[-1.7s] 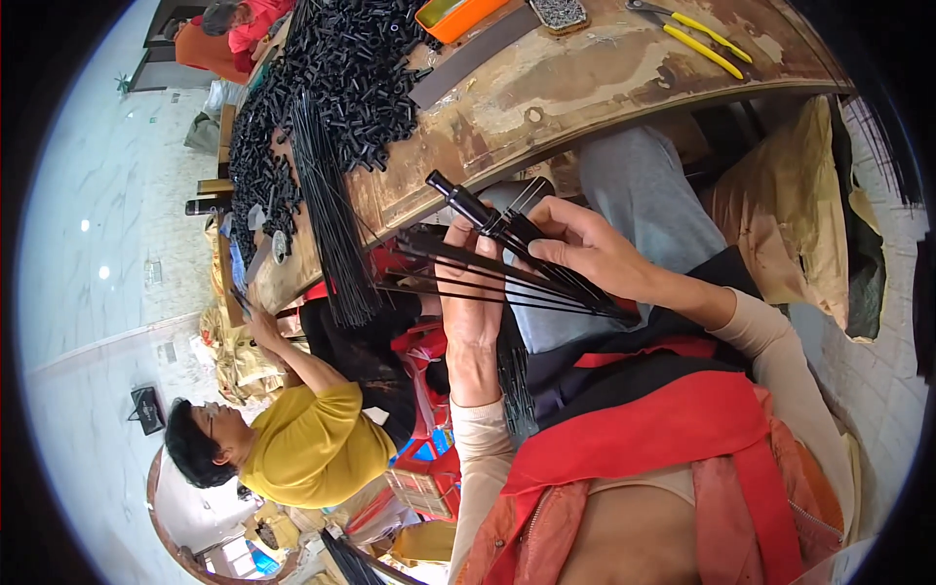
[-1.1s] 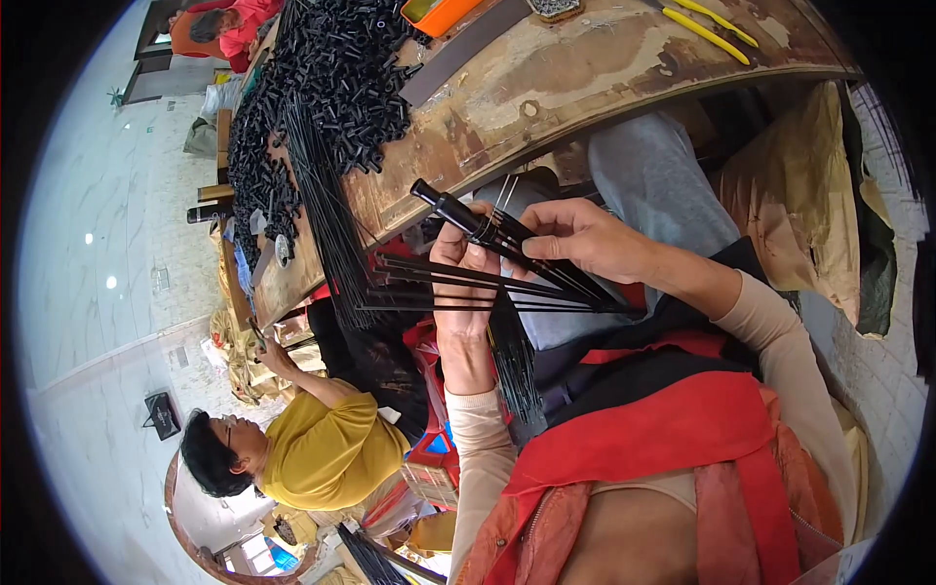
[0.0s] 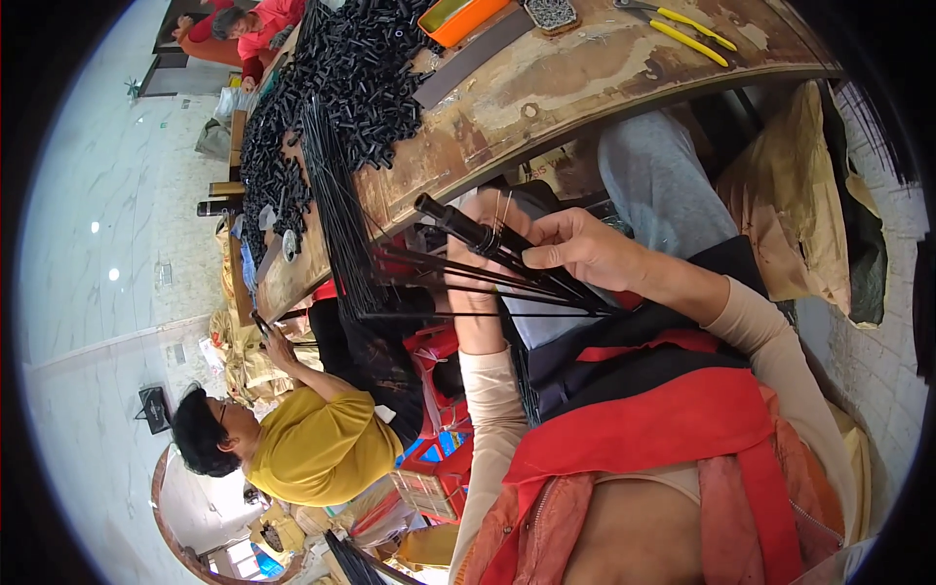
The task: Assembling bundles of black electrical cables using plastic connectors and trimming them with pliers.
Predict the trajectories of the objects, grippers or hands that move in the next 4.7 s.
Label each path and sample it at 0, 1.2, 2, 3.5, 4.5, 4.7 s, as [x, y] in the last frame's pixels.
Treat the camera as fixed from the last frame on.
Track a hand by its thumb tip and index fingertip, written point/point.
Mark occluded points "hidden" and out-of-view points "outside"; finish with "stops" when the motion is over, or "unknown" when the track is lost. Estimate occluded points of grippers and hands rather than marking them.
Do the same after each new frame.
bundle of thin black rods with connector: [500, 263] [498, 252] [492, 233] [480, 244] [475, 225] [470, 232]
left hand: [491, 237]/[492, 200] [501, 231]/[491, 211] [522, 209]/[513, 197] [520, 233]/[530, 223] [519, 212]/[532, 203] [515, 216]/[524, 208]
right hand: [531, 256]/[520, 255] [523, 240]/[520, 233] [536, 219]/[526, 209] [533, 246]/[503, 244] [529, 226]/[506, 217] [531, 230]/[515, 221]

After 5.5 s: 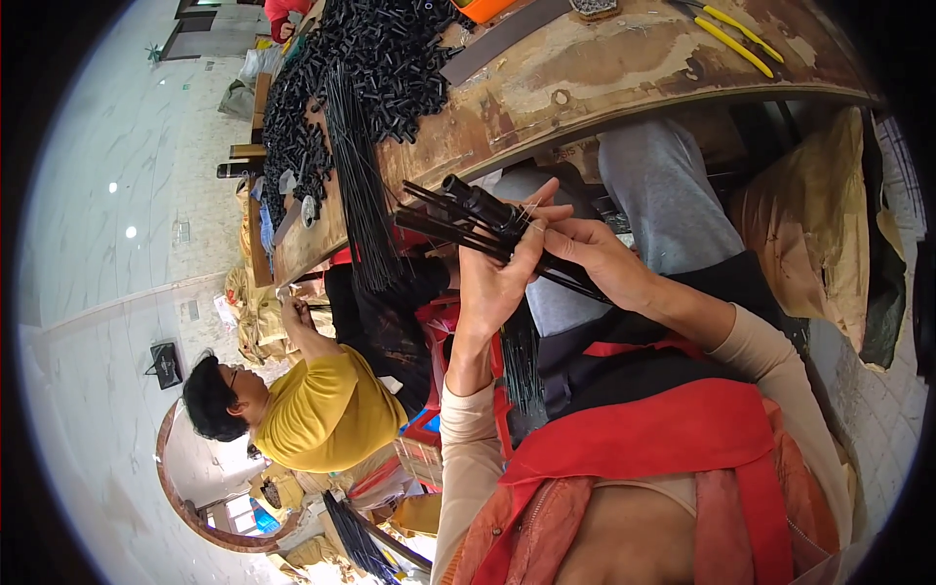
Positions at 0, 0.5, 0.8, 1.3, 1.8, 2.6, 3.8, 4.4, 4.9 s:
bundle of thin black rods with connector: [490, 234] [510, 208] [529, 219] [538, 215] [551, 225] [547, 230] [554, 225] [540, 223] [540, 229]
yellow-handled pliers: [720, 26] [720, 26] [706, 20] [675, 198] [647, 217] [652, 238] [671, 250] [637, 201] [631, 198]
left hand: [538, 220]/[542, 217] [544, 200]/[562, 200] [561, 216]/[565, 203] [586, 212]/[585, 192] [587, 236]/[593, 184] [601, 252]/[611, 203] [603, 233]/[603, 243] [580, 225]/[584, 239] [580, 229]/[583, 241]
right hand: [547, 236]/[519, 241] [562, 229]/[546, 226] [709, 62]/[717, 25] [667, 204]/[650, 186] [669, 207]/[620, 175] [692, 269]/[684, 224] [655, 237]/[732, 273] [671, 206]/[613, 167] [666, 186]/[596, 153]

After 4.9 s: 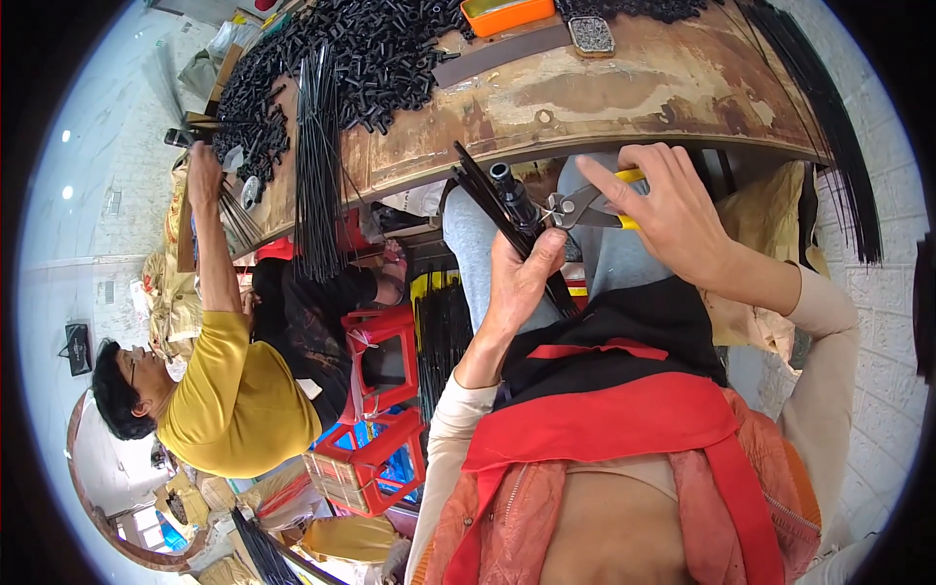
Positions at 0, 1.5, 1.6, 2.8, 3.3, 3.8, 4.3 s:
bundle of thin black rods with connector: [515, 227] [532, 211] [529, 210] [524, 226] [506, 186] [519, 168] [507, 215]
yellow-handled pliers: [611, 205] [631, 221] [628, 209] [620, 239] [620, 114] [585, 35] [610, 9]
left hand: [556, 230]/[553, 243] [584, 223]/[589, 193] [582, 220]/[585, 191] [572, 238]/[569, 223] [541, 184]/[537, 157] [546, 163]/[549, 151] [545, 206]/[548, 189]
right hand: [633, 204]/[586, 163] [654, 265]/[650, 215] [652, 250]/[649, 202] [625, 262]/[631, 247] [633, 132]/[622, 112] [607, 46]/[595, 37] [591, 12]/[598, 20]

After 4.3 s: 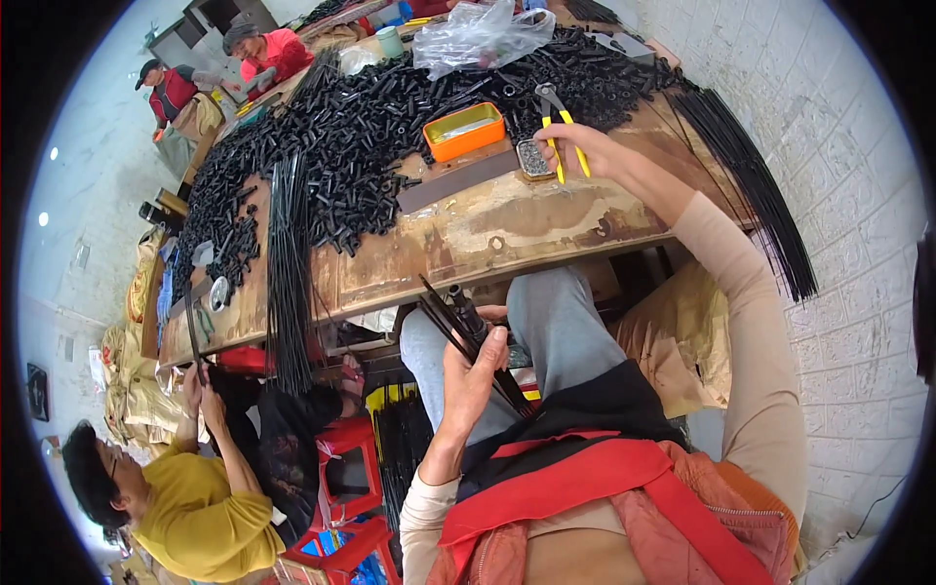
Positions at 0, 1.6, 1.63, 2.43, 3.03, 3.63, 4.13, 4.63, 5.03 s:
bundle of thin black rods with connector: [471, 336] [480, 355] [477, 353] [477, 353] [475, 341] [398, 343] [582, 314] [513, 360] [518, 370]
yellow-handled pliers: [559, 132] [560, 347] [555, 332] [566, 362] [568, 340] [604, 211] stops
left hand: [505, 327]/[506, 310] [484, 367]/[514, 312] [480, 366]/[512, 309] [478, 361]/[519, 342] [484, 339]/[520, 328] [229, 370]/[249, 333] [495, 337]/[521, 344] [501, 341]/[492, 314] [510, 350]/[495, 346]
right hand: [541, 134]/[547, 141] [528, 354]/[525, 337] [526, 350]/[523, 329] [568, 369]/[571, 363] [574, 352]/[576, 331] [571, 424]/[538, 397] [636, 343]/[657, 300] [515, 338]/[513, 319] [516, 350]/[532, 329]

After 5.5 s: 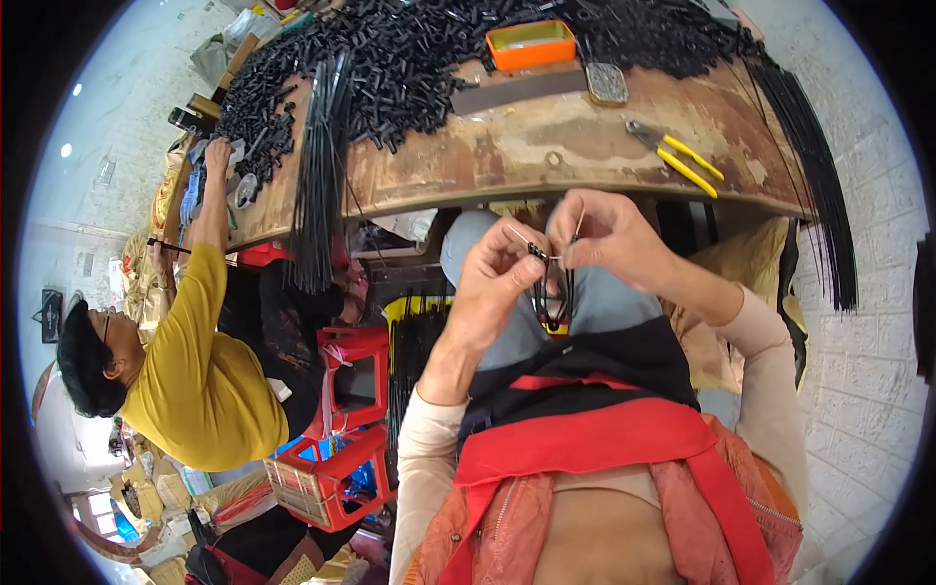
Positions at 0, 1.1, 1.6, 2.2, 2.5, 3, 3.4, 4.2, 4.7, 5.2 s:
bundle of thin black rods with connector: [551, 290] [512, 255] [563, 280] [582, 302] [583, 301] [604, 297] [625, 313] [539, 276] [539, 261] [537, 269]
short black plastic connector: hidden hidden [574, 191] [607, 228] [604, 226] [631, 240] [650, 271] [496, 199] [491, 171] [482, 181]
left hand: [543, 267]/[543, 254] [512, 231]/[493, 237] [581, 253]/[580, 200] [593, 260]/[599, 236] [593, 256]/[595, 233] [608, 257]/[609, 243] [630, 276]/[635, 264] [530, 228]/[477, 173] [506, 197]/[487, 160] [511, 189]/[498, 166]
right hand: [567, 264]/[572, 244] [486, 102]/[476, 89] [592, 188]/[575, 179] [625, 223]/[613, 212] [622, 230]/[612, 215] [646, 251]/[652, 231] [670, 291]/[671, 271] [539, 266]/[532, 260] [529, 248]/[533, 244] [514, 247]/[521, 244]

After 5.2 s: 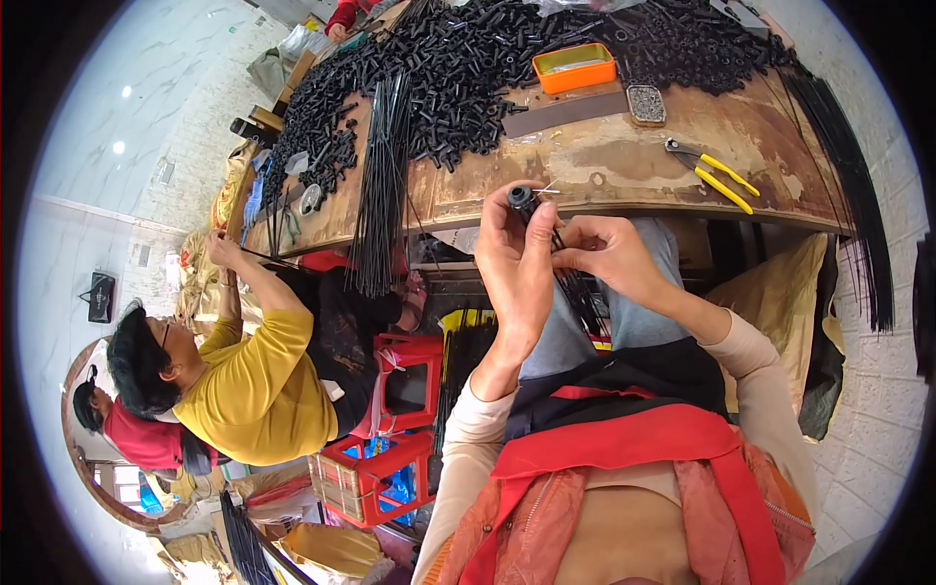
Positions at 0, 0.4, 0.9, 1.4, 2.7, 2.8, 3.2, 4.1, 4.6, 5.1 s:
bundle of thin black rods with connector: [573, 281] [557, 268] [575, 253] [570, 301] [584, 318] [591, 327] [583, 313] [589, 300] [593, 309] [577, 280]
yellow-handled pliers: [711, 171] [711, 171] [716, 159] [651, 252] [654, 302] [656, 318] [651, 297] [636, 269] [653, 283] [661, 109]
short black plastic connector: [522, 200] [510, 200] [531, 208] [528, 248] [559, 278] [570, 281] [556, 267] [561, 258] [567, 276] [573, 233]
left hand: [548, 207]/[537, 186] [527, 204]/[523, 186] [558, 214]/[553, 199] [564, 253]/[562, 231] [590, 299]/[604, 260] [592, 306]/[611, 271] [579, 285]/[596, 251] [583, 274]/[591, 246] [590, 288]/[588, 273] [584, 237]/[588, 219]
right hand: [554, 261]/[562, 258] [649, 215]/[653, 208] [716, 179]/[714, 169] [649, 260]/[631, 218] [674, 342]/[658, 306] [667, 367]/[660, 317] [674, 350]/[652, 306] [648, 294]/[641, 271] [651, 305]/[667, 304] [675, 120]/[667, 113]

